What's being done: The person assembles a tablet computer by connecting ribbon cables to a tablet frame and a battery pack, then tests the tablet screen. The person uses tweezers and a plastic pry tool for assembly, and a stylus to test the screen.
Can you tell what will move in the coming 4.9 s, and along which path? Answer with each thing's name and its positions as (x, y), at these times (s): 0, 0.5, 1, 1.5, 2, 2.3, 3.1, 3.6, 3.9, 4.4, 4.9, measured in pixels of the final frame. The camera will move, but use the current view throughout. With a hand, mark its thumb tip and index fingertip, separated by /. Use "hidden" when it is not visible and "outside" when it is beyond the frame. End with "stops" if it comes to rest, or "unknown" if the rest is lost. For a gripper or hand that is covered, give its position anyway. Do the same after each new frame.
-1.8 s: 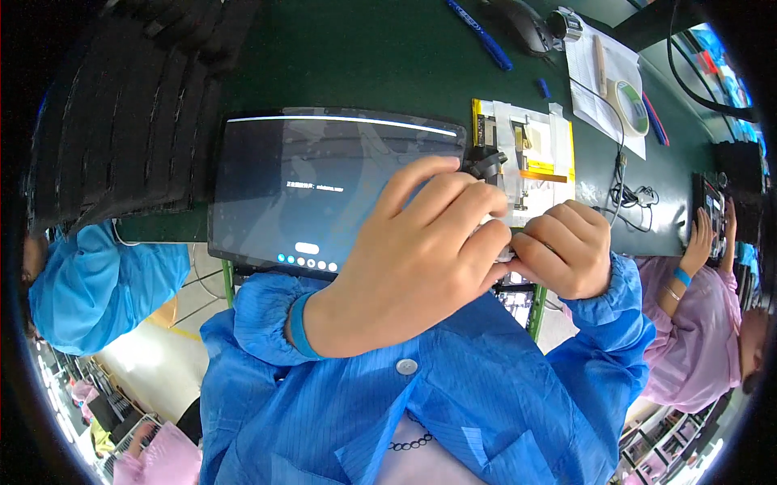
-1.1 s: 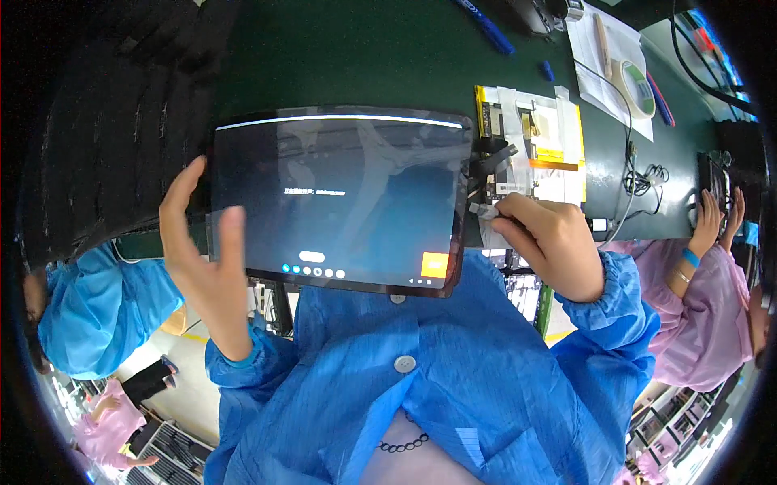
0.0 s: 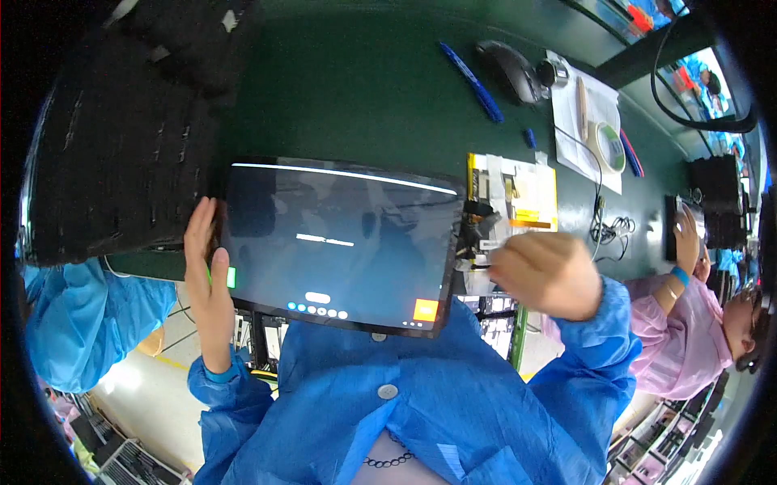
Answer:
black USB adapter cable: (516, 269) (502, 267) (502, 267) (501, 264) (515, 268) (580, 264) (559, 202) stops
white USB cable: (600, 226) (600, 226) (600, 226) (600, 226) (600, 226) (609, 219) (627, 208) (572, 237) (547, 243) (533, 255) (488, 273)
left hand: (221, 248)/(207, 202) (234, 276)/(224, 207) (234, 277)/(222, 211) (406, 287)/(388, 175) (441, 270)/(443, 160) (429, 271)/(434, 158) (236, 298)/(213, 272) (256, 310)/(250, 287) (292, 325)/(294, 308) (306, 329)/(320, 315) (191, 295)/(189, 238)
right hand: (494, 270)/(505, 258) (517, 76)/(520, 43) (522, 67)/(527, 39) (510, 267)/(526, 256) (502, 276)/(501, 266) (543, 264)/(553, 256) (628, 220)/(631, 209) (558, 240)/(559, 225) (527, 249)/(532, 241) (518, 265)/(519, 254) (472, 280)/(485, 274)

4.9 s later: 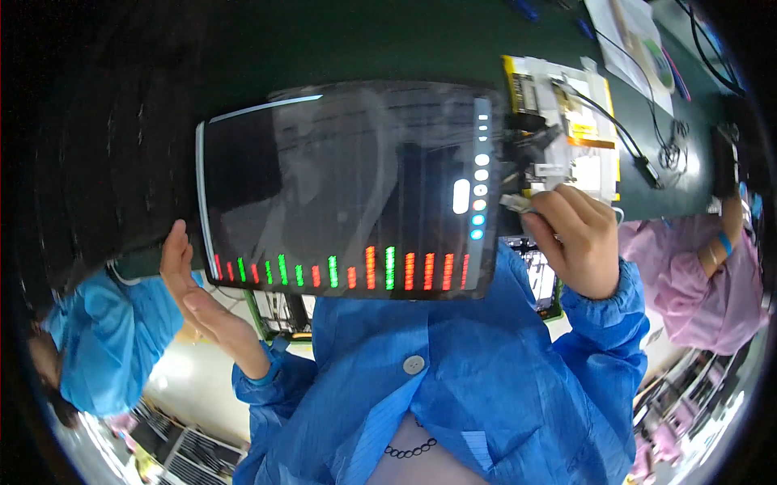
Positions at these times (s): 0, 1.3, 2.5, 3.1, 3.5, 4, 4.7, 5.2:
white USB cable: (540, 209) (517, 209) (575, 222) (529, 217) (529, 213) (531, 206) (523, 218) (640, 224)
left hand: (182, 299)/(176, 229) (335, 259)/(207, 156) (482, 242)/(469, 60) (255, 251)/(172, 181) (224, 272)/(188, 181) (463, 239)/(413, 79) (479, 221)/(475, 83) (478, 236)/(477, 67)
right hand: (523, 219)/(540, 211) (512, 218)/(525, 209) (591, 211)/(559, 253) (521, 229)/(535, 225) (516, 232)/(529, 216) (516, 226)/(541, 214) (521, 233)/(541, 220) (631, 224)/(635, 213)

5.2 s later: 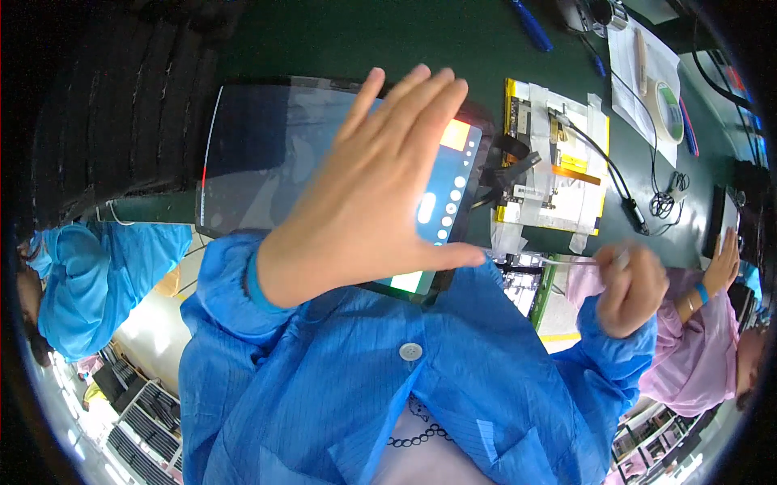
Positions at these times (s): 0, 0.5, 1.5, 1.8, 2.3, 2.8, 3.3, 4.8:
tablet screen assembly: (344, 184) (346, 171) (346, 171) (346, 171) (346, 171) (346, 171) (346, 171) (325, 164)
white USB cable: (611, 259) (633, 175) stops
left hand: (444, 241)/(465, 87) (415, 316)/(472, 259) (502, 143)/(521, 136) (507, 143)/(517, 140) (500, 137)/(513, 135) (482, 112)/(523, 85) (521, 121)/(481, 80) (371, 289)/(384, 200)
right hand: (598, 256)/(605, 248) (543, 156)/(526, 147) (548, 188)/(537, 164) (542, 195)/(531, 166) (534, 196)/(522, 169) (543, 201)/(529, 173) (548, 193)/(530, 167) (464, 256)/(453, 213)

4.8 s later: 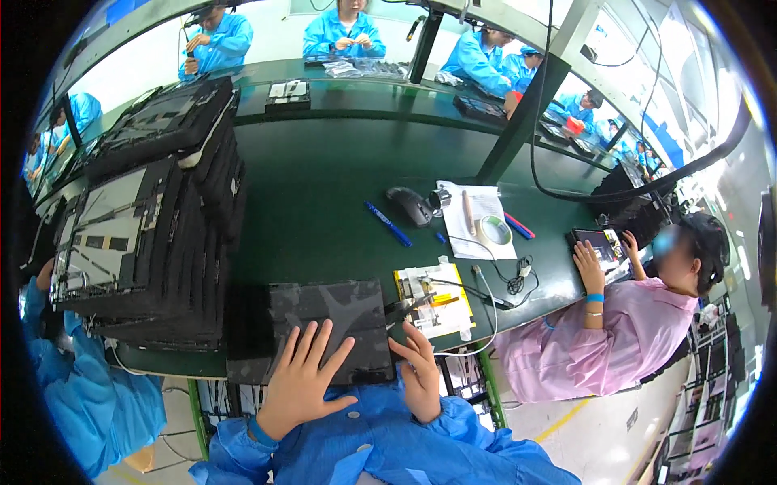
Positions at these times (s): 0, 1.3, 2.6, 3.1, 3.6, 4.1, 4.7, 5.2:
tablet screen assembly: (313, 333) (330, 340) (330, 340) (330, 340) (330, 340) (326, 338) (317, 269) (320, 200)
blue marker pen: (388, 224) (388, 224) (435, 387) (442, 378) (461, 375) (453, 400) (508, 263) (421, 194)
left hand: (356, 399)/(352, 341) (348, 262)/(349, 241) unknown
right hand: (403, 366)/(388, 343) (430, 333)/(417, 284) (406, 367)/(418, 367) (401, 358)/(415, 367) (449, 347)/(437, 354) (432, 361)/(423, 373) (475, 241)/(472, 239) (406, 193)/(415, 186)

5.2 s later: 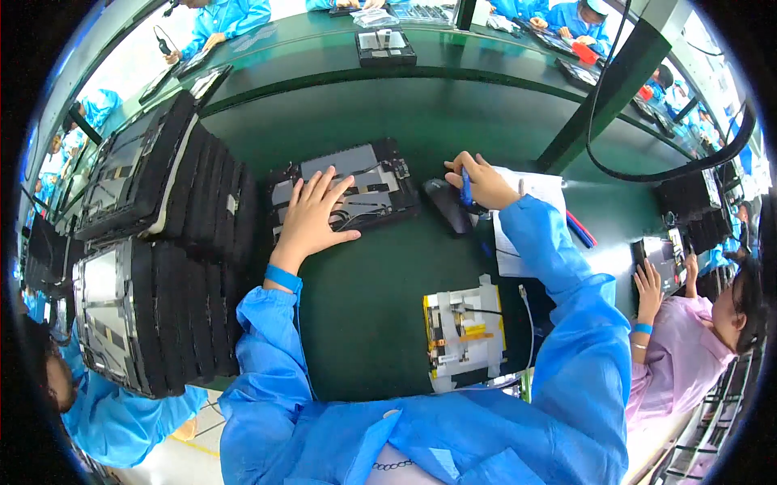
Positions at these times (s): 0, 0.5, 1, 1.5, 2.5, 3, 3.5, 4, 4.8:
tablet screen assembly: (344, 190) (351, 128) (273, 156) stops
tablet screen assembly: (107, 313) (107, 313) (107, 313) (107, 313) (346, 351) (340, 351) (334, 347) (339, 349) (344, 363)
blue marker pen: (466, 188) (431, 225) stops
left hand: (356, 231)/(353, 174) (355, 163)/(360, 116) unknown
right hand: (449, 176)/(461, 167) (424, 203)/(420, 186) (404, 200)/(366, 189) (204, 271)/(190, 223) (511, 337)/(517, 289) (400, 359)/(395, 328) (400, 365)/(392, 350) (404, 370)/(394, 343) (426, 413)/(406, 397)

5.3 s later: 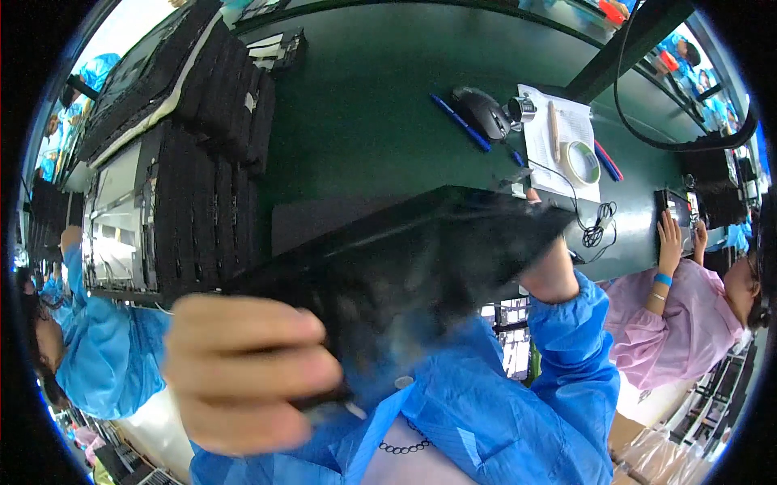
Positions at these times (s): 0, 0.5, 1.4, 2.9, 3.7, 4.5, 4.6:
tablet screen assembly: (395, 285) (378, 254) (344, 260) stops
left hand: (260, 407)/(276, 401) (292, 319)/(292, 314) (432, 215)/(431, 203) (440, 233)/(433, 234) (488, 278)/(484, 256) (474, 247)/(473, 238) (474, 252)/(474, 243)
right hand: (526, 195)/(480, 208) (475, 223)/(466, 218) (482, 259)/(492, 227) (473, 257)/(469, 239) (498, 256)/(482, 237) (484, 245)/(484, 232) (484, 250)/(485, 236)

